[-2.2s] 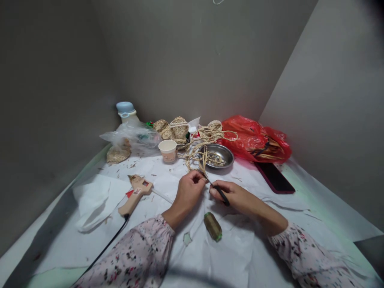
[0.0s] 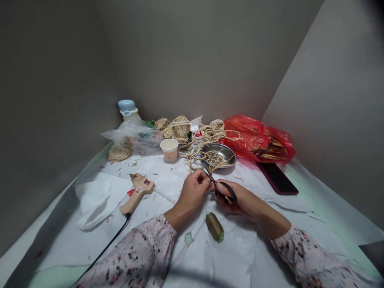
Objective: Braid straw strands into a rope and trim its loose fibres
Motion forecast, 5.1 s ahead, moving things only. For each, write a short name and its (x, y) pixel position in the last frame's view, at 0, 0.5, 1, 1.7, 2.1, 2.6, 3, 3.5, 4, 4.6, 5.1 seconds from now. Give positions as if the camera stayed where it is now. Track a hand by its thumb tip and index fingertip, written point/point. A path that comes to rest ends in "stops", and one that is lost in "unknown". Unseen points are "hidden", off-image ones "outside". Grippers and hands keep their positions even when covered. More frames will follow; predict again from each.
black-handled scissors: (217, 185) (221, 183) (213, 207) (218, 177) (252, 160) (230, 187) (220, 187) stops
braided straw rope: (210, 170) (207, 168) (201, 160) (203, 162) (204, 164) (202, 164) (202, 163) (206, 166) (207, 168) stops
olive thread spool: (215, 226) (215, 226) (213, 225) (240, 177) stops
left hand: (210, 180)/(208, 183) (208, 175)/(208, 178) (203, 171)/(202, 172) (206, 173)/(205, 174) (204, 179)/(201, 176) (202, 172)/(201, 172) (200, 170)/(199, 170) (204, 174)/(204, 173) (204, 174)/(204, 173) (205, 175)/(205, 174) (206, 176)/(208, 178)
right hand: (216, 183)/(215, 192) (217, 186)/(213, 185) (212, 238)/(211, 209) (208, 184)/(212, 170) (242, 161)/(251, 153) (220, 192)/(223, 177) (217, 199)/(219, 191) (215, 199)/(216, 191) (215, 197)/(215, 190) (215, 196)/(217, 191) (215, 197)/(221, 194)

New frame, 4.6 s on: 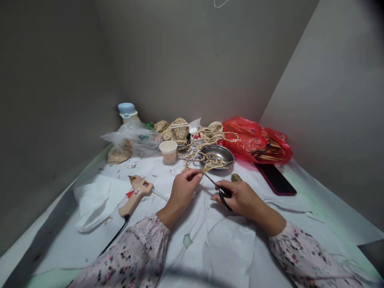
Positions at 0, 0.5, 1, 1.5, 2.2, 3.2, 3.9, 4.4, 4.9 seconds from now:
black-handled scissors: (218, 188) (219, 188) (220, 188) (219, 188) (220, 189) (231, 175) (224, 178) (221, 180) (232, 170)
braided straw rope: (206, 169) (207, 169) (207, 169) (207, 170) (210, 170) (193, 159) (201, 165) (206, 174) (198, 168)
left hand: (203, 176)/(204, 175) (204, 177)/(206, 179) (203, 177)/(205, 180) (204, 178)/(206, 181) (205, 178)/(207, 183) (189, 165)/(191, 162) (199, 179)/(204, 177) (226, 219)/(236, 230) (204, 185)/(207, 180)
right hand: (213, 197)/(215, 192) (213, 198)/(219, 195) (213, 198)/(221, 196) (213, 198)/(220, 196) (213, 197)/(221, 197) (225, 179)/(228, 167) (214, 179)/(216, 175) (212, 185)/(214, 177) (223, 171)/(227, 163)

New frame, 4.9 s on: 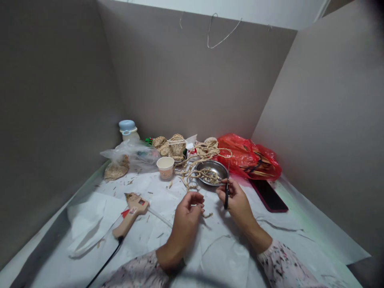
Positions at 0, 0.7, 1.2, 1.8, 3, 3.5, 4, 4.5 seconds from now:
black-handled scissors: (227, 190) (224, 210) (227, 196) (248, 172) (244, 171) (233, 190) (237, 188) (231, 193)
braided straw rope: (195, 188) (198, 178) (214, 180) (210, 186) (203, 196) (218, 198) (219, 196) (216, 195)
steel bowl: (212, 174) (212, 192) (217, 206) stops
left hand: (200, 205)/(203, 200) (185, 186)/(194, 176) (220, 188)/(219, 176) (216, 204)/(211, 199) (214, 205)/(215, 205) (217, 204)/(218, 205) (215, 207)/(214, 198) (215, 206)/(212, 209)
right hand: (218, 191)/(222, 182) (228, 218)/(217, 207) (223, 198)/(222, 188) (246, 176)/(249, 164) (233, 174)/(236, 165) (221, 193)/(225, 186) (225, 190)/(230, 184) (218, 194)/(222, 187)

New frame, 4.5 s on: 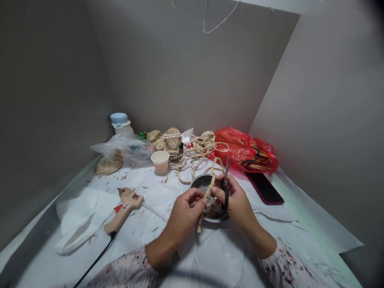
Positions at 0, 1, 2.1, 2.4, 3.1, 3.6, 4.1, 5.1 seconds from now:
black-handled scissors: (226, 186) (223, 197) (223, 199) (224, 198) (233, 198) (233, 200) (231, 202) (235, 207)
braided straw rope: (210, 188) (194, 177) (202, 181) (203, 181) (208, 182) (207, 183) (210, 185) (216, 188)
left hand: (209, 200)/(206, 202) (196, 189)/(193, 194) (201, 195)/(198, 198) (202, 194)/(199, 199) (201, 195)/(202, 193) (199, 194)/(198, 196) (197, 196)/(199, 198) (200, 196)/(201, 198)
right hand: (213, 187)/(217, 180) (236, 205)/(224, 196) (236, 203)/(223, 199) (238, 203)/(226, 202) (245, 206)/(232, 198) (248, 208)/(235, 204) (245, 209)/(234, 205) (249, 216)/(241, 214)

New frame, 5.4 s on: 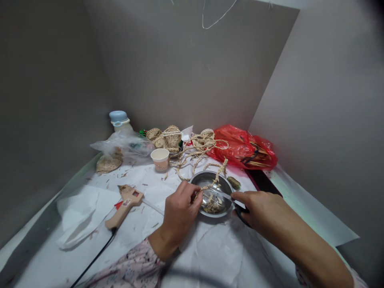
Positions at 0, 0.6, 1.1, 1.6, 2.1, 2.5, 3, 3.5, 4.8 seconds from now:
black-handled scissors: (233, 201) (235, 198) (237, 208) (237, 208) (237, 209) (237, 209) (237, 210) (237, 211) (234, 211)
braided straw rope: (214, 183) (216, 182) (217, 184) (219, 184) (219, 185) (219, 186) (220, 187) (220, 188) (223, 192)
left hand: (198, 192)/(200, 194) (199, 193)/(200, 194) (200, 194)/(200, 198) (203, 196)/(203, 201) (203, 196)/(203, 202) (204, 197)/(203, 202) (204, 198)/(204, 202) (204, 198)/(204, 204) (207, 198)/(206, 206)
right hand: (247, 211)/(238, 208) (245, 208)/(237, 205) (247, 218)/(237, 216) (248, 219)/(236, 216) (247, 221)/(237, 217) (246, 222)/(236, 218) (246, 222)/(238, 221) (246, 223)/(236, 218) (248, 224)/(232, 217)

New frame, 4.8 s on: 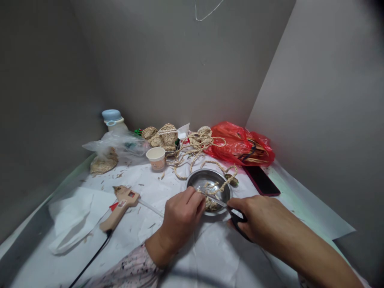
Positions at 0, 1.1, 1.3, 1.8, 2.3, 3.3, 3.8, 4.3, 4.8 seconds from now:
black-handled scissors: (230, 210) (227, 209) (226, 209) (225, 209) (224, 209) (231, 195) (234, 175) (229, 179) (220, 184)
braided straw rope: (219, 190) (220, 191) (219, 191) (220, 191) (220, 192) (215, 188) (215, 197) (209, 179) (209, 186)
left hand: (203, 198)/(201, 205) (203, 199)/(202, 205) (203, 199)/(202, 205) (203, 199)/(202, 206) (202, 199)/(201, 207) (199, 197)/(199, 202) (209, 208)/(208, 208) (209, 195)/(207, 193) (206, 197)/(208, 193)
right hand: (244, 222)/(229, 215) (237, 220)/(228, 216) (235, 220)/(227, 218) (231, 220)/(226, 214) (230, 220)/(226, 216) (229, 200)/(230, 194) (221, 177)/(227, 171) (215, 185)/(219, 175) (218, 192)/(215, 181)

